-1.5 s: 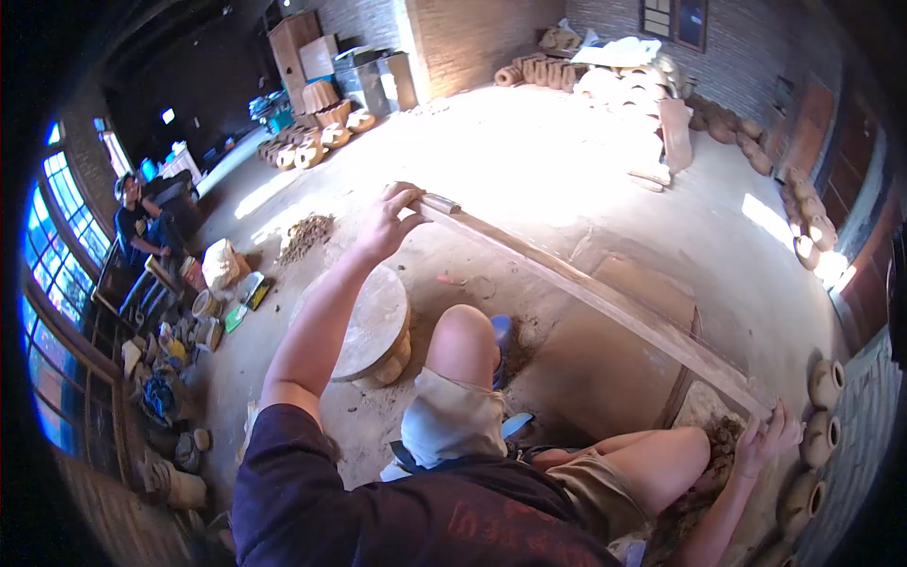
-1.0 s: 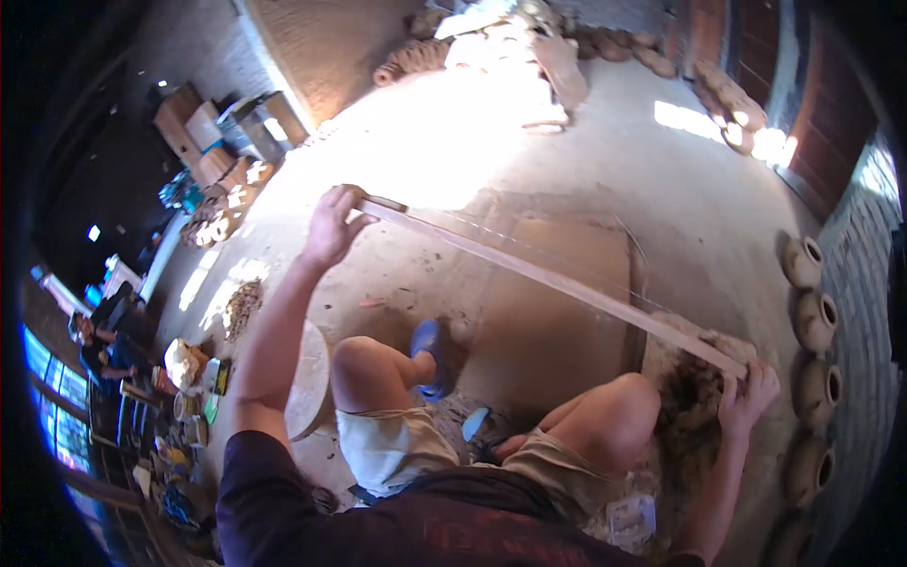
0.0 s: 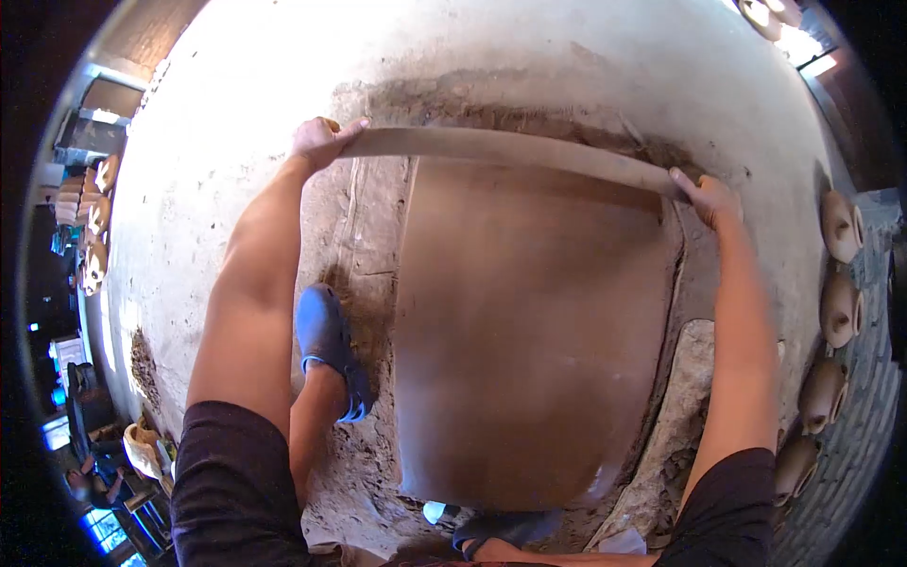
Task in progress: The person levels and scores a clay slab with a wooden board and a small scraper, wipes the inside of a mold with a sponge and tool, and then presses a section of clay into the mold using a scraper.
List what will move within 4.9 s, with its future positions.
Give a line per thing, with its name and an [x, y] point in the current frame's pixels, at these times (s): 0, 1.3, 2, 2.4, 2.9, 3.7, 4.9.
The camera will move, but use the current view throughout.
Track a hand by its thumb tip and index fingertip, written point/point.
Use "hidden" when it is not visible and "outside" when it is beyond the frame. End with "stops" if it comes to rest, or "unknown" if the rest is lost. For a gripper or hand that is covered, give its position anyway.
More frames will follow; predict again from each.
long wooden board: [513, 147] [530, 188] [527, 340] [526, 338] [525, 333] [495, 448] [475, 508]
left hand: [367, 123]/[334, 152] [383, 168]/[358, 193] [349, 285]/[342, 307] [349, 285]/[341, 305] [350, 283]/[341, 294] [341, 402]/[336, 408] [337, 471]/[335, 471]
right hand: [675, 173]/[704, 196] [677, 197]/[705, 222] [669, 344]/[699, 344] [671, 340]/[700, 344] [672, 333]/[702, 341] [629, 458]/[663, 455] [592, 517]/[630, 494]

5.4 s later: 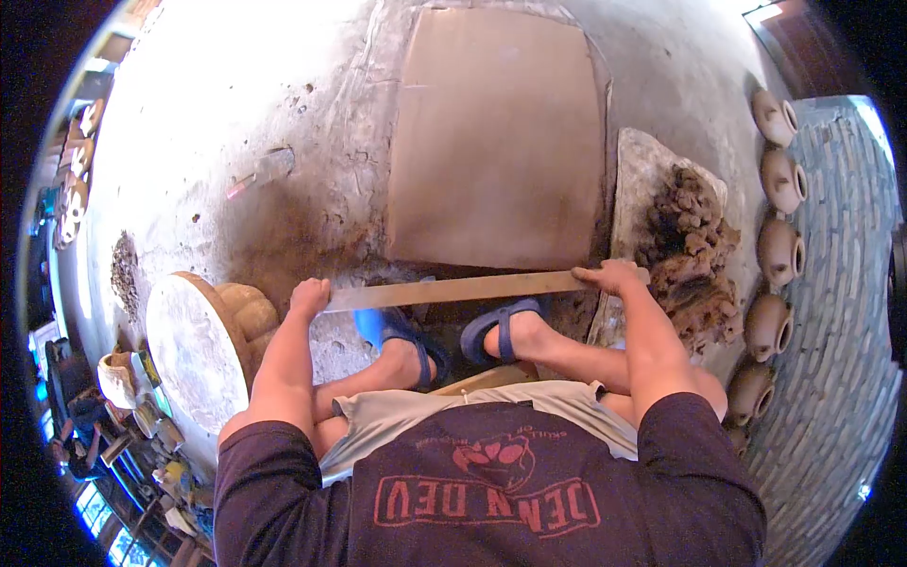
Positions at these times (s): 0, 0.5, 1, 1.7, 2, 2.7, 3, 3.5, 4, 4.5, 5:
long wooden board: [461, 289] [458, 302] [424, 247] [286, 132] [289, 123] [294, 143] stops
small pale blue scraper: [422, 296] [422, 296] [422, 296] [421, 291] [411, 282] hidden hidden hidden hidden [692, 372] [607, 368]
left hand: [326, 284]/[320, 294] [331, 311]/[322, 318] [291, 278]/[289, 280] [273, 238]/[283, 255] [270, 234]/[263, 254] [232, 222]/[225, 216] [233, 293]/[231, 279] [243, 297]/[245, 287] [229, 305]/[234, 293] [245, 293]/[244, 287] [311, 275]/[302, 260]
right hand: [575, 277]/[608, 272] [568, 275]/[603, 273] [568, 201]/[597, 199] [418, 310]/[420, 307] [413, 307]/[410, 300] [421, 289]/[419, 284] [406, 305]/[401, 300] [405, 296]/[404, 291] [421, 178]/[419, 167] [655, 373]/[656, 372] [613, 360]/[612, 360]

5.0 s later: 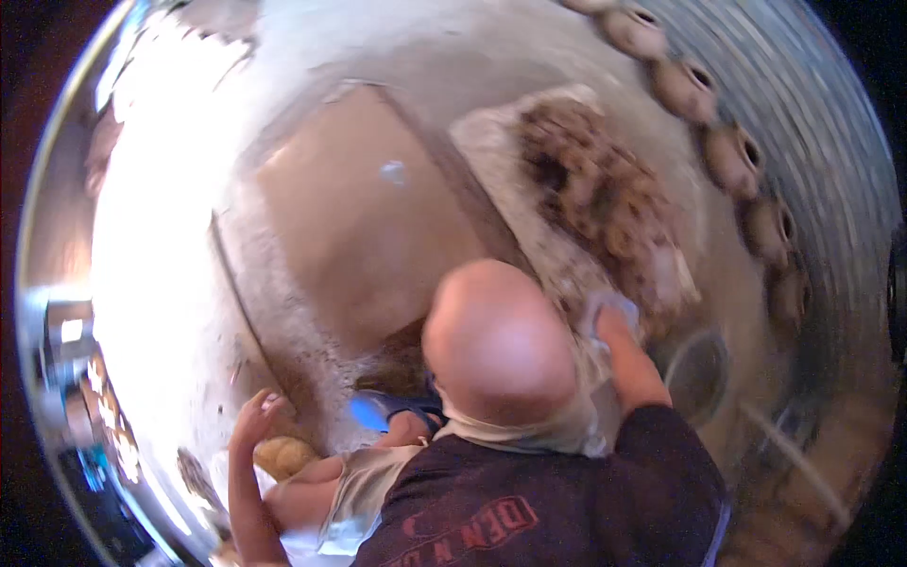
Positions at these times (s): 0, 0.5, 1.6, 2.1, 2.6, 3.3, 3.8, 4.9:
small pale blue scraper: [601, 323] [520, 191] [289, 222] [299, 229] [343, 247] [343, 135] [381, 168] [375, 158]
left hand: [280, 401]/[275, 395] [272, 288]/[262, 288] [288, 279]/[267, 279] stops
right hand: [598, 313]/[600, 313] [506, 184]/[508, 186] [282, 219]/[276, 224] [285, 235]/[280, 238] [330, 242]/[325, 246] [332, 139]/[328, 140] [370, 167]/[363, 169] [367, 161]/[360, 161]

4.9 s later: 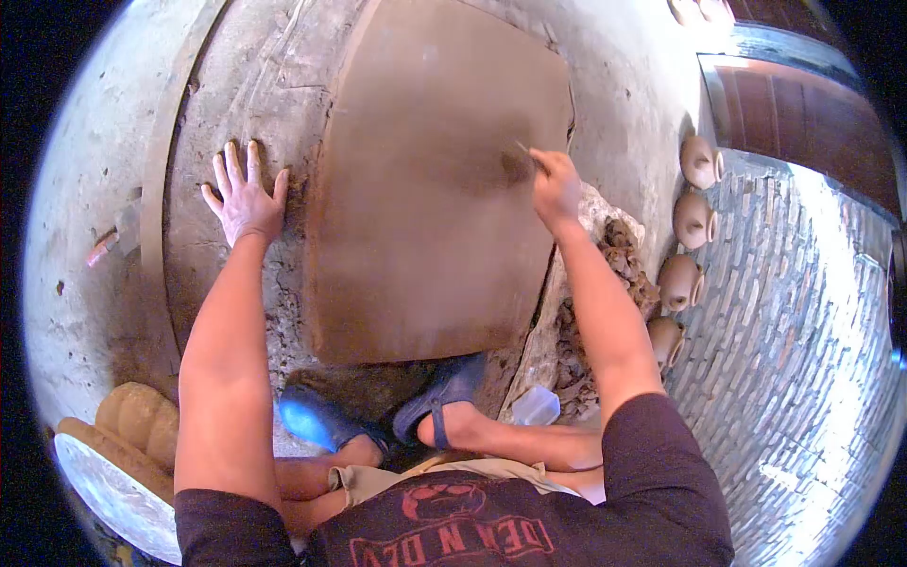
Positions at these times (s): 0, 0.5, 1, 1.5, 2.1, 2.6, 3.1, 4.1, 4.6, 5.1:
small pale blue scraper: [529, 153] [523, 308] [301, 353] [426, 264] [547, 44] [542, 42] [546, 34] [538, 43] [538, 40] [534, 89]
right hand: [543, 168]/[533, 155] [533, 317]/[526, 306] [321, 364]/[315, 353] [429, 254]/[433, 257] [543, 44]/[543, 48] [535, 43]/[538, 51] [535, 38]/[540, 42] [532, 47]/[535, 48] [533, 42]/[536, 39] [529, 92]/[531, 97]

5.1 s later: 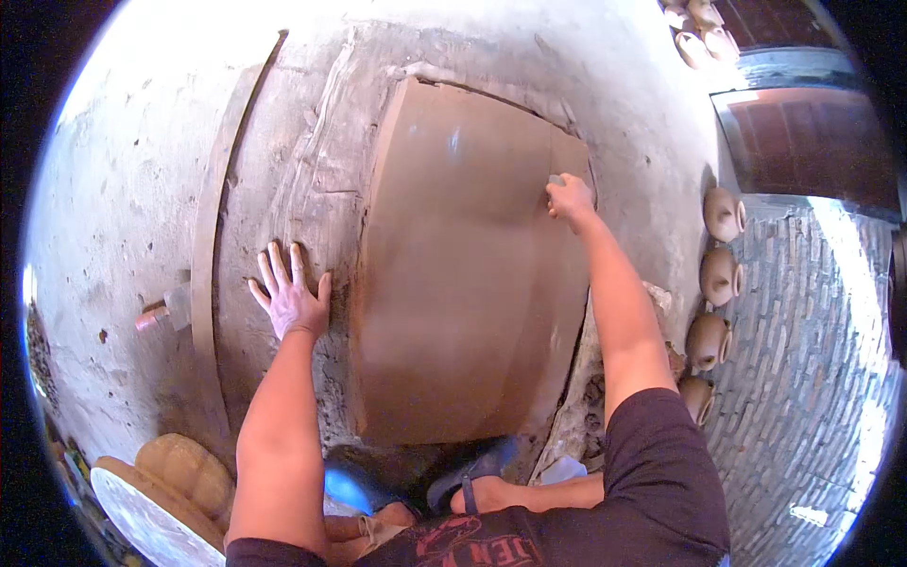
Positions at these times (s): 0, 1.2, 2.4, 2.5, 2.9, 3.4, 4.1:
small pale blue scraper: [556, 181] [507, 430] [365, 349] [364, 349] [438, 353] [400, 346] [448, 349]
right hand: [551, 185]/[553, 189] [501, 434]/[508, 437] [386, 354]/[383, 352] [387, 355]/[381, 351] [456, 362]/[453, 356] [424, 357]/[424, 355] [464, 360]/[459, 350]

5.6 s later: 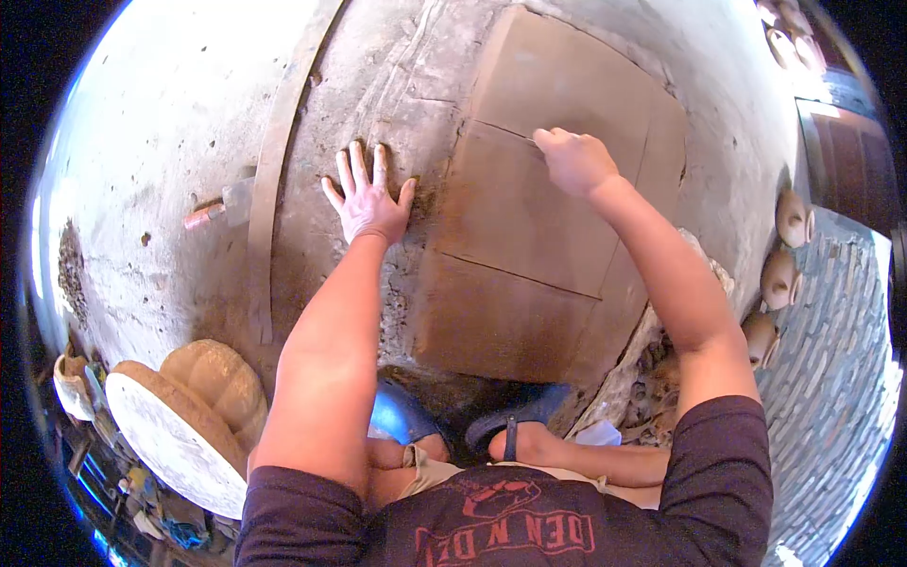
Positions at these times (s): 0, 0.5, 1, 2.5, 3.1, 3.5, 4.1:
small pale blue scraper: [533, 139] [627, 187] [680, 321] [659, 458] hidden hidden hidden
white bowl-shaped mold: hidden hidden hidden [257, 518] [257, 518] [258, 519] [246, 501]
right hand: [555, 154]/[547, 148] [639, 196]/[636, 191] [683, 335]/[685, 326] [658, 462]/[676, 460] [287, 500]/[260, 471] [231, 395]/[233, 380] [337, 397]/[339, 379]

